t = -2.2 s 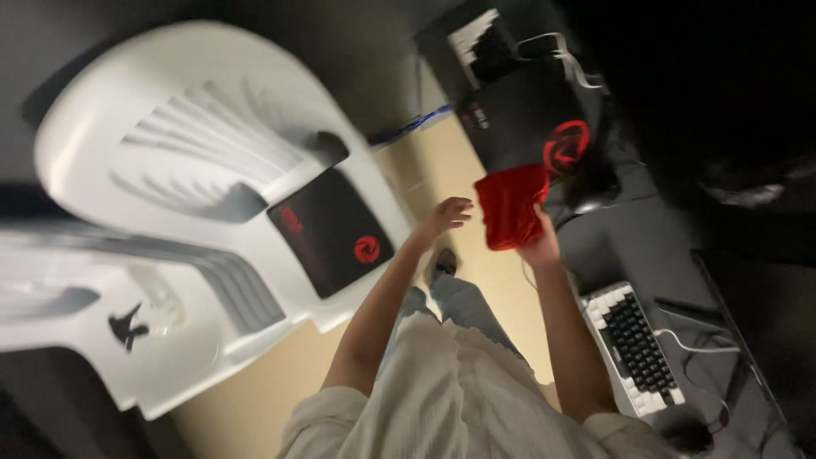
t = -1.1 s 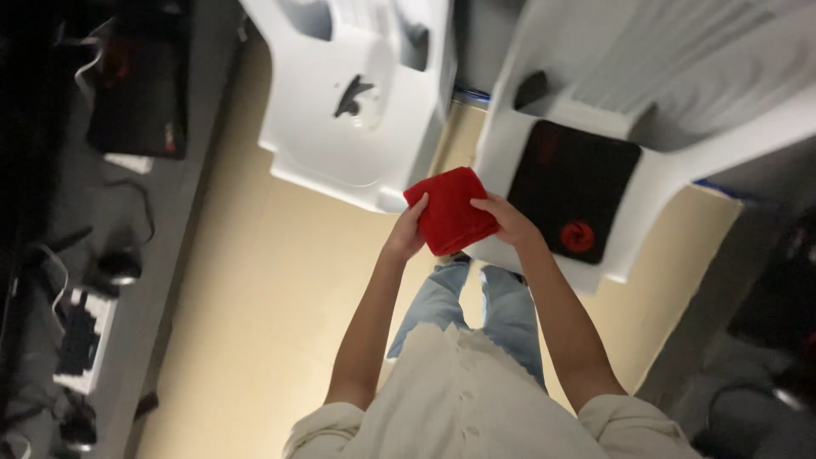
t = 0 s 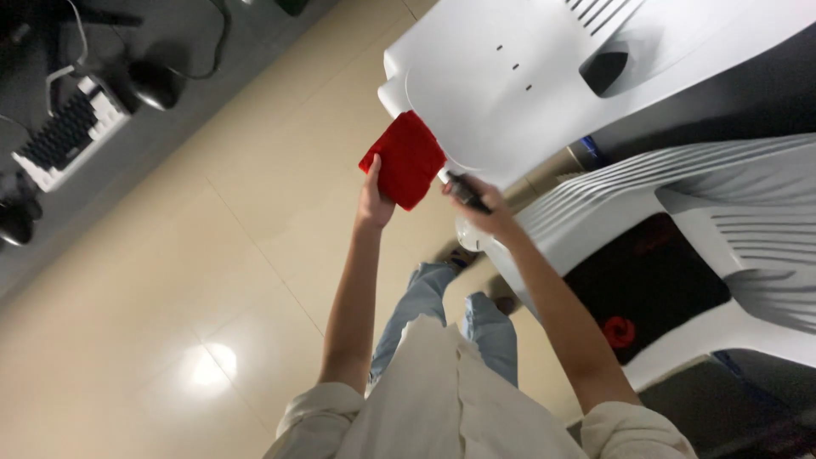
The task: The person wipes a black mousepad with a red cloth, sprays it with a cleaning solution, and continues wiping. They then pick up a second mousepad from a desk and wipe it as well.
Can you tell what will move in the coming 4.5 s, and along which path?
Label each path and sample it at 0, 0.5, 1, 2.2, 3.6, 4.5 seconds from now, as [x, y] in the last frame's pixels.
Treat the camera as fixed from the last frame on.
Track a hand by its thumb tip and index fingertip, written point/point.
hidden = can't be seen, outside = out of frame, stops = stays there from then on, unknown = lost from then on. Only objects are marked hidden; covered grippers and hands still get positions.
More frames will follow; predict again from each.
red cloth: [404, 159] [408, 166] [419, 160] [645, 275] [667, 297] [731, 303]
clear spray bottle with black trigger: [469, 213] [473, 228] [491, 168] [525, 101] stops
left hand: [372, 157]/[391, 148] [382, 164]/[396, 156] [392, 157]/[405, 150] [576, 236]/[585, 233] [557, 328]/[569, 304] [556, 334]/[566, 303]
right hand: [458, 197]/[458, 180] [453, 215]/[457, 212] [475, 156]/[477, 145] [650, 278]/[659, 270] [614, 290]/[658, 271] [676, 292]/[731, 278]

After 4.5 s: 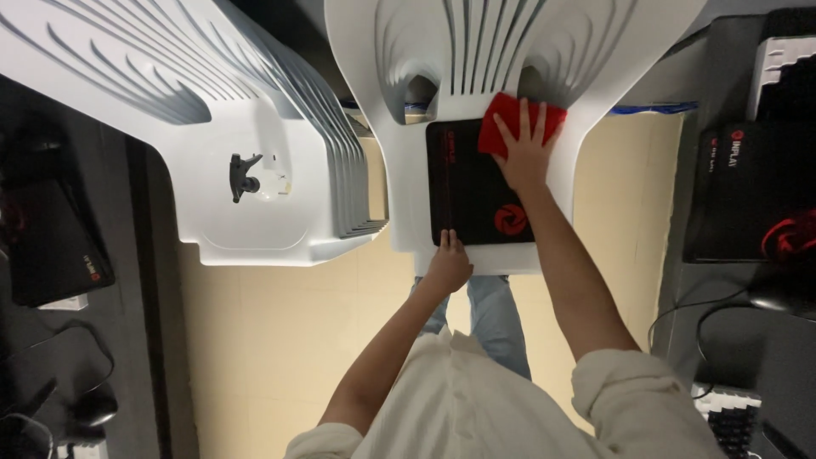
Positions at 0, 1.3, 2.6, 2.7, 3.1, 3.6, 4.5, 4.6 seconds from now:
red cloth: [520, 128] [467, 203] [549, 223] [562, 230] [692, 274] outside [557, 189] [487, 197]
black mousepad with solid red swirl logo: [481, 181] [481, 181] [477, 176] [511, 183] [642, 208] [750, 182] [737, 189] [737, 189]
left hand: [471, 267]/[456, 239] [432, 218]/[429, 213] [476, 201]/[470, 195] [517, 213]/[512, 205] [671, 220]/[665, 217] [751, 196]/[741, 181] [444, 210]/[446, 204] [429, 228]/[424, 216]
right hand: [489, 159]/[495, 116] [446, 229]/[446, 192] [539, 225]/[558, 190] [552, 229]/[562, 197] [717, 262]/[685, 235] outside [564, 198]/[541, 200] [471, 225]/[492, 177]

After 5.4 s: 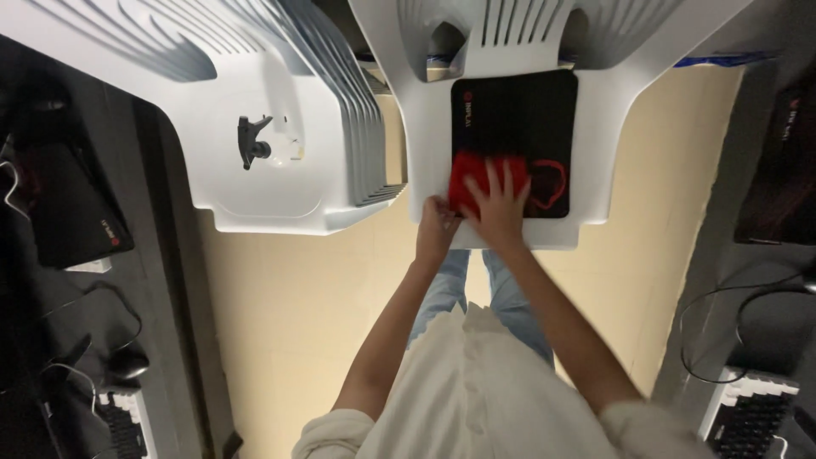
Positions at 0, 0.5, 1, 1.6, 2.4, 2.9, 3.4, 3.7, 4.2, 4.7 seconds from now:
red cloth: [486, 184] [503, 89] [534, 174] [545, 178] [558, 152] [559, 205] [596, 223] [654, 264] outside [800, 268]
black mousepad with red outline logo: [514, 144] [514, 144] [514, 144] [514, 144] [514, 144] [507, 146] [517, 151] [622, 180] outside [815, 163]
left hand: [460, 219]/[446, 203] [468, 217]/[453, 181] [469, 217]/[467, 191] [470, 223]/[466, 188] [470, 213]/[459, 185] [475, 193]/[456, 168] [520, 200]/[519, 188] [634, 232]/[644, 213] outside [726, 229]/[724, 198]
right hand: [463, 208]/[470, 177] [472, 117]/[480, 76] [507, 195]/[515, 159] [515, 199]/[530, 164] [536, 174]/[551, 133] [550, 213]/[574, 170] [594, 218]/[600, 190] [658, 254]/[636, 233] outside outside

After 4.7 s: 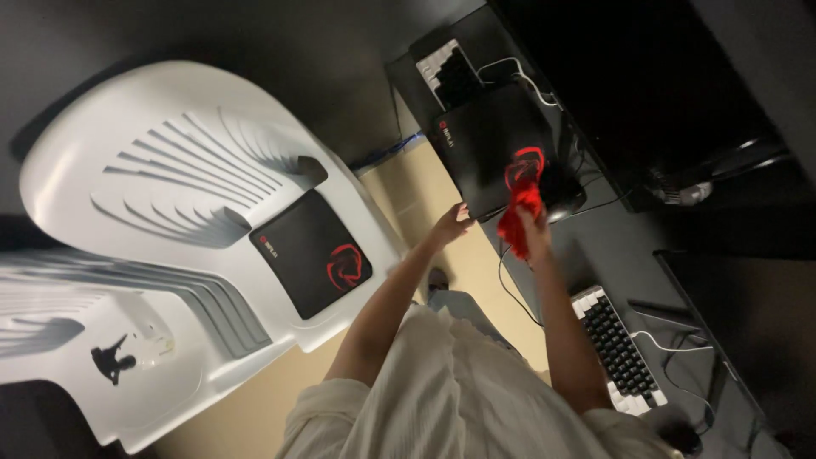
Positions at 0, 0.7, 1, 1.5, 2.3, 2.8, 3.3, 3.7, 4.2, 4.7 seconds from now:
red cloth: [520, 217] [335, 240] [308, 277] [271, 243] [271, 233] [237, 347] [172, 445] outside outside outside
clear spray bottle with black trigger: [131, 356] [131, 356] [131, 356] [131, 356] [131, 356] [131, 356] [131, 356] [144, 387] [198, 412] [200, 413]
left hand: [473, 220]/[465, 202] [297, 298]/[292, 291] [302, 324]/[297, 312] [291, 320]/[286, 312] [283, 316]/[281, 313] [198, 358]/[194, 342] outside/[164, 452] outside outside outside
right hand: [521, 209]/[531, 200] [332, 255]/[333, 239] [297, 307]/[281, 283] [258, 268]/[244, 243] [258, 249]/[241, 231] [236, 312]/[238, 324] [106, 399]/[80, 355] [122, 413]/[111, 400] [175, 437]/[172, 438] [179, 434]/[165, 441]

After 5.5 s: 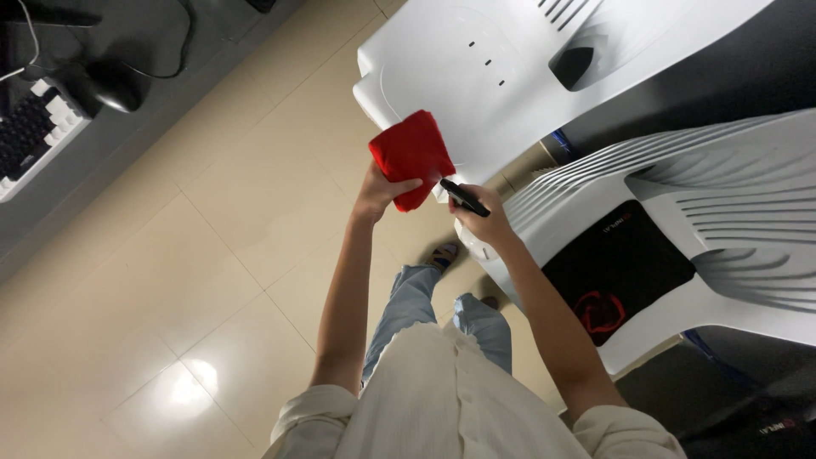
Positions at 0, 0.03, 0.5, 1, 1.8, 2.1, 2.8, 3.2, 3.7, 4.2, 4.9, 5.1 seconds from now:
red cloth: [412, 157] [412, 157] [414, 163] [416, 159] [551, 235] [662, 271] [620, 251] [632, 275] [614, 332] [653, 243] [677, 321] [687, 358]
clear spray bottle with black trigger: [469, 217] [469, 215] [471, 210] [506, 107] [505, 93] stops
black mousepad with red outline logo: [617, 270] [617, 270] [617, 270] [617, 270] [617, 270] [617, 270] [617, 270] [617, 270] [617, 270] [617, 270] [614, 266] [643, 288]
left hand: [420, 183]/[402, 143] [419, 184]/[402, 144] [415, 187]/[408, 156] [390, 151]/[398, 146] [529, 219]/[533, 203] [575, 279]/[582, 261] [573, 287]/[586, 257] [574, 295]/[592, 266] [572, 293]/[599, 253] [563, 281]/[586, 250] [605, 277]/[596, 261] [644, 314]/[645, 306]
right hand: [456, 210]/[453, 205] [455, 209]/[453, 204] [457, 205]/[452, 196] [475, 99]/[500, 73] [571, 238]/[570, 226] [632, 289]/[664, 276] [596, 261]/[617, 228] [623, 285]/[628, 256] [581, 340]/[610, 312] [625, 251]/[654, 220] [642, 326]/[684, 309] [705, 357]/[716, 355]

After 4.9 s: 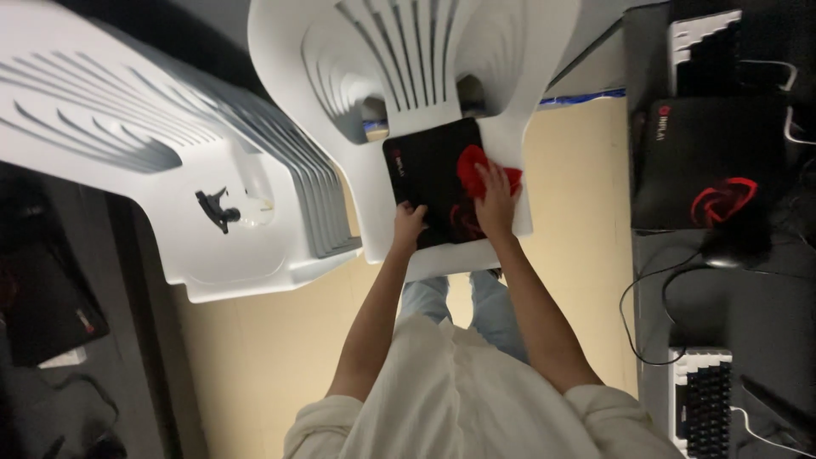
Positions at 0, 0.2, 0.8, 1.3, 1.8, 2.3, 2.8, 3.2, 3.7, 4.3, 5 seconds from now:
red cloth: [486, 173] [517, 188] [658, 266] outside [686, 274] [473, 208] [402, 150] [418, 228] [425, 138] [459, 148] [439, 235]
black mousepad with red outline logo: [436, 182] [453, 179] [609, 190] [742, 137] [677, 162] stops
left hand: [424, 205]/[414, 201] [454, 204]/[454, 195] [623, 216]/[630, 217] [743, 181]/[750, 172] [604, 206]/[604, 193] [412, 238]/[403, 225] [405, 247]/[395, 235] [376, 233]/[386, 230] [403, 235]/[390, 224] [407, 233]/[394, 222] [401, 226]/[395, 225]
right hand: [478, 202]/[475, 165] [519, 175]/[532, 160] [705, 253]/[679, 225] outside [729, 284]/[701, 261] [465, 236]/[459, 200] [396, 181]/[371, 152] [414, 259]/[392, 229] [413, 164]/[396, 133] [452, 183]/[435, 146] [425, 262]/[424, 230]

